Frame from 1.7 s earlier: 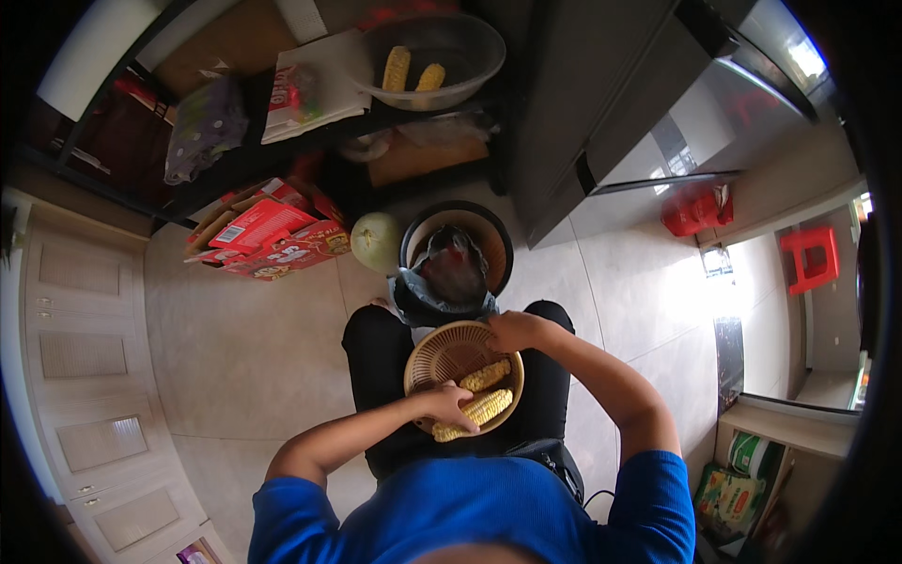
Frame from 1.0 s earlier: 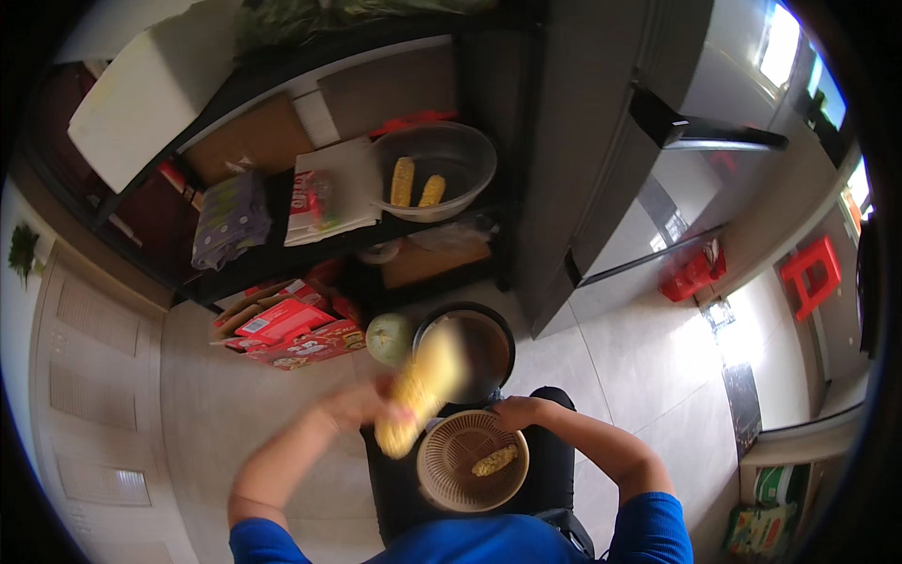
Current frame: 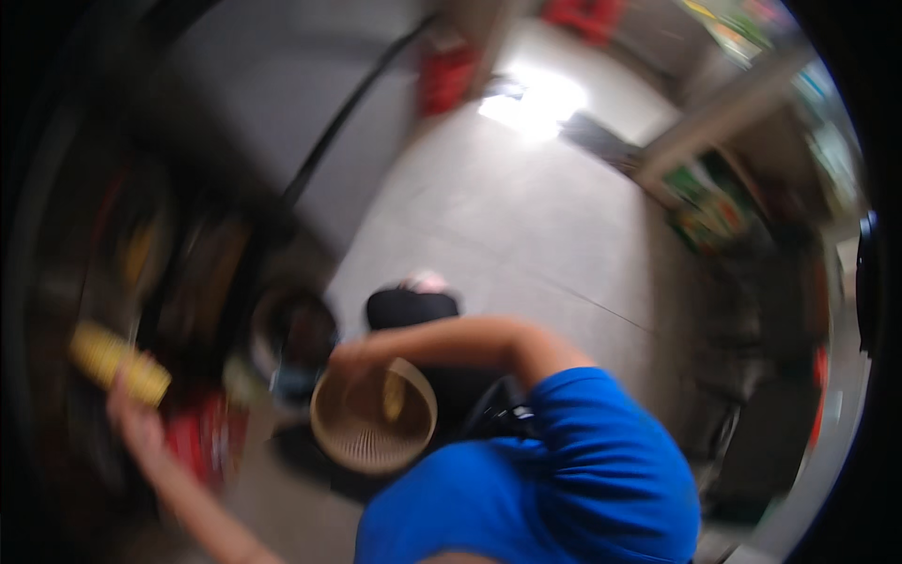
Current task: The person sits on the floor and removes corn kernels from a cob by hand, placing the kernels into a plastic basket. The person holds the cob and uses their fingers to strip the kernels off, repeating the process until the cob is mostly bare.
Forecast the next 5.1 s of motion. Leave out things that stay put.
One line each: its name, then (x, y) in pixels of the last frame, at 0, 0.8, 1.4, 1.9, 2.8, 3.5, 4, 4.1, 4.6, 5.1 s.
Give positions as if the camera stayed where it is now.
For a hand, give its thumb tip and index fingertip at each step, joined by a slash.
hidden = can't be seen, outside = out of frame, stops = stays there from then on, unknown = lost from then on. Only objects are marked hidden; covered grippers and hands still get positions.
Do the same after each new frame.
small corn cob with uneven kernels: (393, 393) (393, 393) (393, 393) (401, 413) (322, 402) (368, 436) (366, 435) (370, 436) (295, 438) (271, 386)
large yellow corn cob: (120, 362) (342, 445) (359, 418) (307, 466) (118, 292) hidden hidden hidden hidden hidden
left hand: (119, 378)/(126, 356) (359, 444)/(350, 428) (384, 424)/(354, 417) (320, 462)/(310, 449) (146, 319)/(147, 313) (361, 449)/(350, 435) (381, 444)/(352, 438) (387, 440)/(351, 436) (306, 440)/(286, 431) (256, 396)/(259, 379)
right hand: (342, 397)/(345, 383) (368, 367)/(358, 366) (387, 394)/(371, 391) (413, 419)/(390, 399) (336, 422)/(315, 392) (398, 439)/(372, 413) (389, 439)/(381, 425) (384, 440)/(384, 428) (324, 393)/(321, 392) (319, 358)/(314, 352)

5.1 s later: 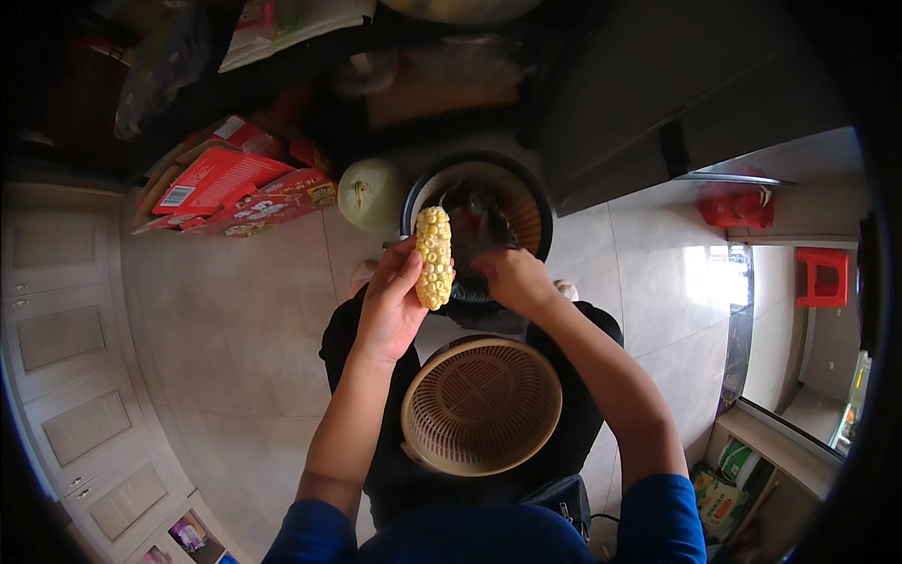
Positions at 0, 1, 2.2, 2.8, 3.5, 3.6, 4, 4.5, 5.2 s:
small corn cob with uneven kernels: (433, 258) (473, 420) (472, 426) (469, 433) (446, 422) (443, 419) (431, 415) (443, 431) (474, 433)
left hand: (412, 251)/(427, 233) (453, 419)/(460, 399) (454, 431)/(453, 404) (467, 443)/(452, 417) (426, 421)/(436, 400) (419, 417)/(436, 396) (405, 412)/(426, 388) (434, 438)/(433, 406) (479, 455)/(463, 412)
right hand: (483, 276)/(482, 264) (502, 398)/(480, 393) (495, 417)/(487, 406) (487, 438)/(496, 424) (544, 291)/(546, 284) (502, 244)/(506, 237) (506, 303)/(491, 294) (501, 421)/(494, 410) (475, 437)/(475, 416)

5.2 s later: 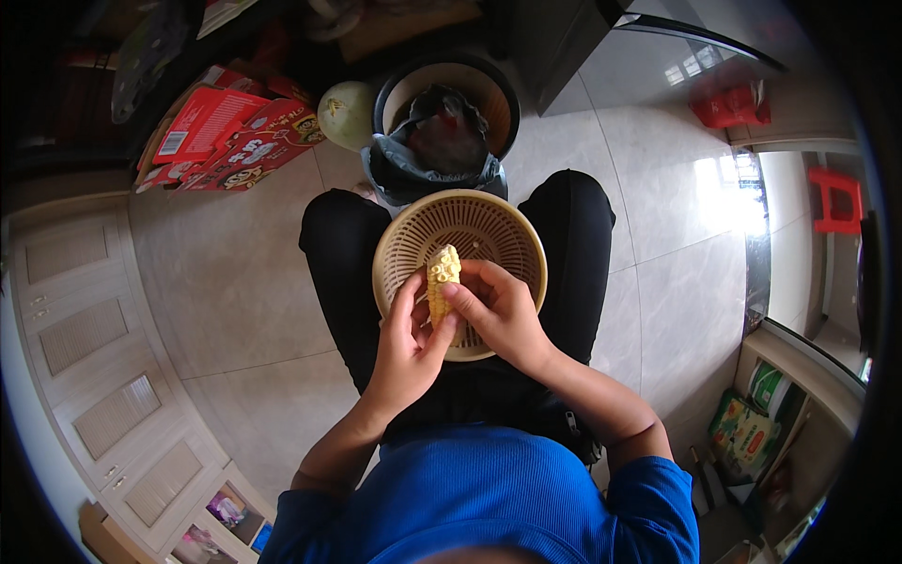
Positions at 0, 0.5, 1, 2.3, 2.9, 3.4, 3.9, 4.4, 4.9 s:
small corn cob with uneven kernels: (443, 285) (447, 283) (435, 295) (440, 276) (433, 281) (450, 297) (447, 305) (431, 303) (406, 286)
left hand: (454, 315)/(432, 268) (455, 314)/(438, 267) (410, 283)/(447, 272) (426, 272)/(432, 243) (402, 264)/(446, 269) (423, 273)/(463, 277) (422, 279)/(458, 287) (432, 297)/(430, 268) (395, 272)/(396, 250)
right hand: (446, 292)/(449, 276) (460, 286)/(460, 268) (479, 287)/(472, 272) (460, 289)/(461, 276) (482, 261)/(475, 266) (487, 257)/(472, 248) (482, 262)/(470, 260) (468, 282)/(468, 271) (459, 258)/(458, 256)

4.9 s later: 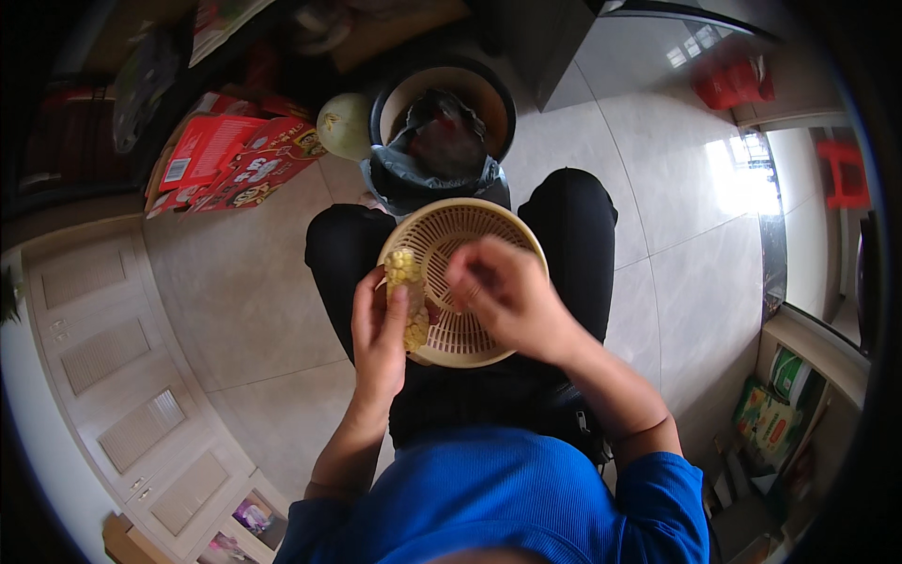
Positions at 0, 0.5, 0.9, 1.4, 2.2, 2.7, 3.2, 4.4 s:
small corn cob with uneven kernels: (407, 299) (379, 284) (433, 284) (452, 299) (457, 308) (460, 312) (457, 310) (456, 320)
left hand: (396, 286)/(397, 263) (349, 266)/(392, 264) (397, 270)/(422, 240) (421, 286)/(437, 254) (424, 290)/(441, 257) (432, 294)/(444, 270) (431, 294)/(447, 271) (434, 296)/(454, 295)
right hand: (455, 271)/(454, 268) (462, 152)/(450, 145) (441, 250)/(421, 227) (462, 276)/(446, 244) (453, 289)/(444, 253) (455, 299)/(451, 268) (458, 291)/(447, 267) (458, 293)/(457, 272)

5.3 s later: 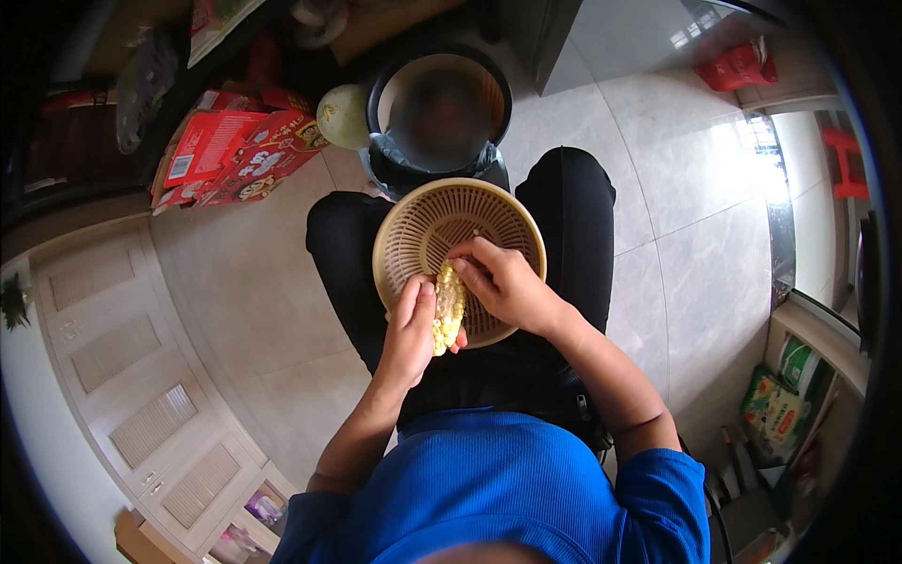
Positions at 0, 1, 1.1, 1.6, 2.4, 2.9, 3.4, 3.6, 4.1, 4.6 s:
small corn cob with uneven kernels: (448, 307) (433, 290) (435, 290) (435, 286) (441, 291) (427, 283) (429, 282) (439, 288) (445, 291) (437, 289)
left hand: (426, 281)/(448, 286) (412, 272)/(417, 250) (415, 273)/(421, 251) (425, 279)/(422, 252) (432, 284)/(428, 258) (423, 282)/(411, 252) (436, 291)/(420, 257) (447, 295)/(436, 264) (420, 274)/(446, 263) (411, 267)/(440, 262)
right hand: (456, 270)/(454, 256) (430, 262)/(443, 246) (435, 261)/(447, 252) (442, 250)/(444, 252) (447, 251)/(450, 249) (445, 253)/(444, 251) (446, 249)/(447, 256) (447, 257)/(455, 256) (482, 237)/(470, 238) (438, 268)/(446, 241)

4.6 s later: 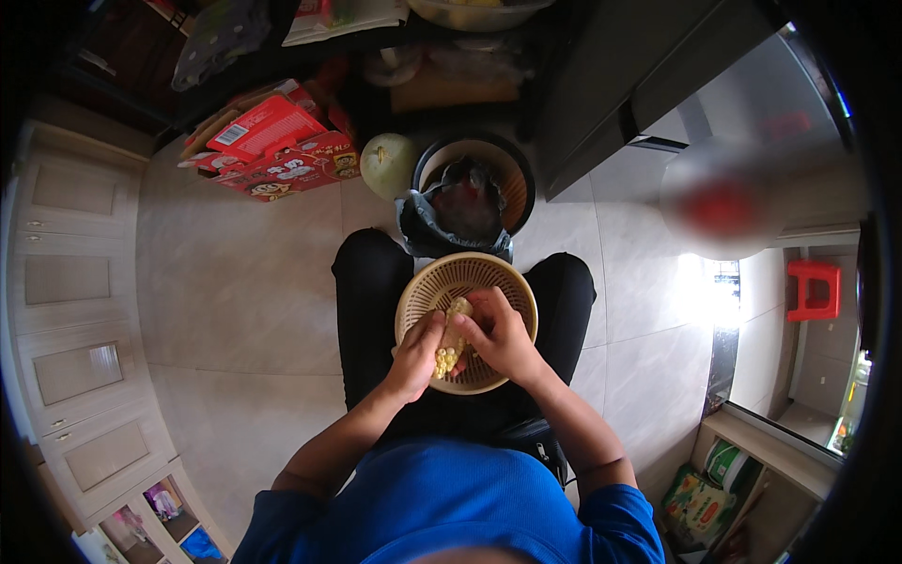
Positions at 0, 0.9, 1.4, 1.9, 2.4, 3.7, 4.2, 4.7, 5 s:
small corn cob with uneven kernels: (452, 337) (457, 321) (460, 318) (459, 319) (458, 322) (451, 326) (455, 324) (456, 306) (455, 309)
left hand: (435, 313)/(458, 316) (468, 338)/(458, 290) (466, 341)/(456, 294) (465, 340)/(452, 293) (467, 345)/(453, 297) (460, 337)/(456, 299) (469, 340)/(457, 299) (464, 328)/(450, 289) (457, 328)/(448, 296)
right hand: (462, 320)/(471, 300) (465, 302)/(471, 302) (467, 306)/(468, 305) (475, 310)/(469, 306) (476, 311)/(472, 306) (470, 302)/(478, 291) (468, 306)/(475, 286) (475, 299)/(472, 297) (469, 304)/(467, 300)

